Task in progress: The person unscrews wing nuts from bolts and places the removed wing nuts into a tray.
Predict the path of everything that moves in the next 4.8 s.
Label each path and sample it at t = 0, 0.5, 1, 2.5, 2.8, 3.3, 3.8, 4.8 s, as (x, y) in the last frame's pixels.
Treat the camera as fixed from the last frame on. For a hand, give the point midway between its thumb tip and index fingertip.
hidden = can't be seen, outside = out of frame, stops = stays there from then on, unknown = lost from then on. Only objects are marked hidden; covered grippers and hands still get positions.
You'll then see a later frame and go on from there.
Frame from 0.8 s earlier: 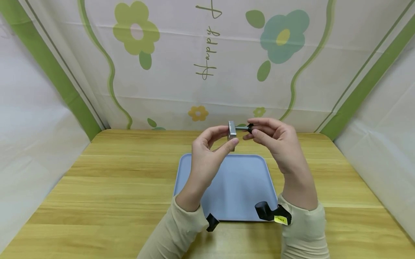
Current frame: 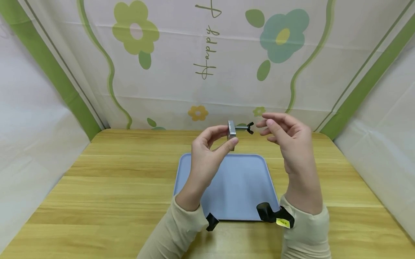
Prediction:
right hand: (265, 119) (257, 123) (252, 125) (261, 123) (255, 124) (251, 125) (248, 126) (266, 117)

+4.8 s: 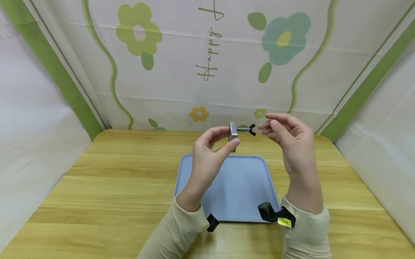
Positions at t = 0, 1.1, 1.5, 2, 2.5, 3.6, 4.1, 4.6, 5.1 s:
right hand: (267, 119) (253, 125) (250, 126) (251, 128) (252, 129) (255, 125) (250, 128) stops

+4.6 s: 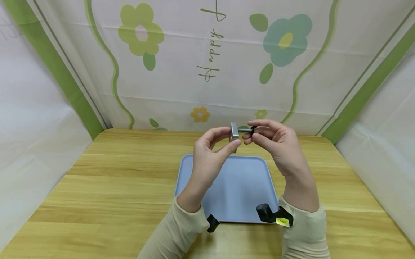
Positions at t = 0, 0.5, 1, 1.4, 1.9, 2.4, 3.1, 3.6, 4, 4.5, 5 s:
right hand: (251, 130) (251, 129) (259, 128) (264, 124) (254, 127) (251, 129) (252, 131) (253, 129) (268, 123) (255, 129) (253, 131)

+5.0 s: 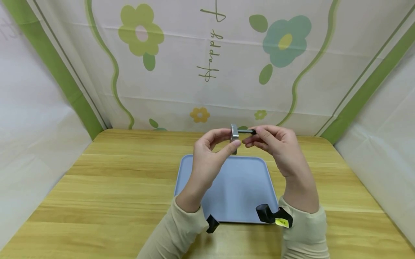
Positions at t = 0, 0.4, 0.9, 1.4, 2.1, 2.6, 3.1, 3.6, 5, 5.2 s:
black wing nut: (254, 132) (251, 133) (253, 133) (253, 139) (237, 164) (238, 173) stops
square metal plate with bolt: (235, 137) (234, 137) (233, 136) (230, 136) (226, 142) (225, 150) (223, 153) (225, 166) (231, 208) (230, 218)
left hand: (236, 137) (236, 137) (234, 136) (232, 135) (227, 141) (224, 147) (222, 150) (221, 162) (226, 203) (225, 211)
right hand: (252, 131) (248, 132) (251, 131) (250, 136) (238, 166) (238, 176) (236, 166) (232, 166) (236, 204) (236, 216)

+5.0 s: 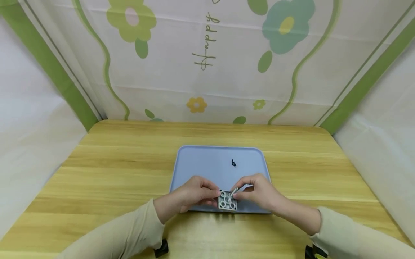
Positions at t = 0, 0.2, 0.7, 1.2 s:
square metal plate with bolt: (228, 200) (226, 210) (222, 226) hidden
left hand: (222, 195) (221, 204) (215, 224) unknown
right hand: (232, 197) (232, 208) (227, 224) unknown

